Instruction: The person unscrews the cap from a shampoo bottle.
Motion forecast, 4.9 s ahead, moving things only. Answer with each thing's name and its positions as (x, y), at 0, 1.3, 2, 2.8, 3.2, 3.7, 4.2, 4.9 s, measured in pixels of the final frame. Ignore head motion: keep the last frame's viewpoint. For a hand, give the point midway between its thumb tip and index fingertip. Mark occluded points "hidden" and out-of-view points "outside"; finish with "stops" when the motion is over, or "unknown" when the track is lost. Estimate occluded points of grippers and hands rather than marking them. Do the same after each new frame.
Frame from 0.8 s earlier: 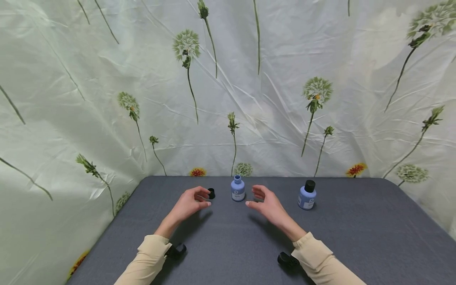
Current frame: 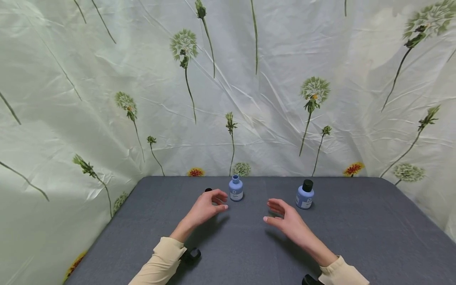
left hand: (226, 203) (257, 201) (271, 195) (281, 187) (291, 185) (304, 186) stops
right hand: (264, 208) (298, 214) (314, 209) (314, 200) (310, 199) (306, 197) (302, 197) (302, 197)

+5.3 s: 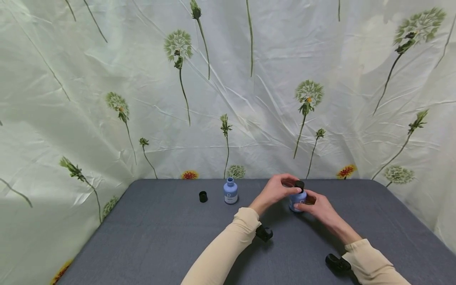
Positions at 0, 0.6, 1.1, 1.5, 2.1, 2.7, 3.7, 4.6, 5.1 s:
light blue shampoo bottle: (297, 200) (293, 200) (287, 200) (281, 201) (273, 203) (266, 208) (263, 224) (265, 229) (267, 229)
black bottle cap: (299, 186) (294, 185) (289, 185) (283, 186) (273, 188) (266, 192) (261, 208) (263, 213) (263, 217)
left hand: (299, 187) (295, 186) (289, 186) (283, 187) (273, 188) (266, 194) (261, 210) (266, 212) (268, 219)
right hand: (295, 198) (290, 197) (283, 197) (278, 198) (269, 200) (262, 205) (257, 221) (261, 226) (261, 226)

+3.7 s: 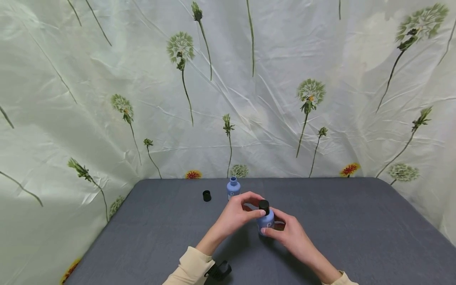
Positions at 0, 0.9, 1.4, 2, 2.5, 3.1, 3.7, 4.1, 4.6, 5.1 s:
black bottle cap: (264, 207) (265, 212) (266, 215) (264, 215) (265, 215) (260, 219) stops
left hand: (264, 208) (269, 211) (271, 218) (270, 212) (265, 216) (261, 220) (261, 216) stops
right hand: (260, 219) (263, 225) (264, 224) (266, 224) (268, 224) (264, 228) stops

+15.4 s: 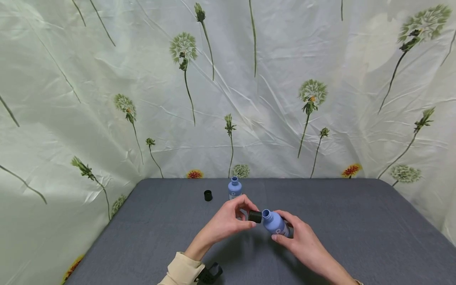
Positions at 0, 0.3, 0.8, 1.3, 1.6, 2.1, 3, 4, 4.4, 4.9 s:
light blue shampoo bottle: (275, 224) (276, 223) (278, 221) (278, 223) (282, 221) (287, 213) (297, 200) (305, 195) (305, 192) (310, 193)
black bottle cap: (254, 216) (255, 216) (253, 213) (250, 215) (247, 216) (253, 216) (261, 205) (276, 199) (277, 196) (281, 196)
left hand: (255, 219) (256, 218) (256, 215) (253, 220) (250, 222) (255, 219) (262, 209) (276, 203) (278, 199) (281, 199)
right hand: (270, 227) (273, 225) (273, 223) (274, 223) (278, 221) (284, 214) (295, 200) (304, 196) (304, 193) (310, 193)

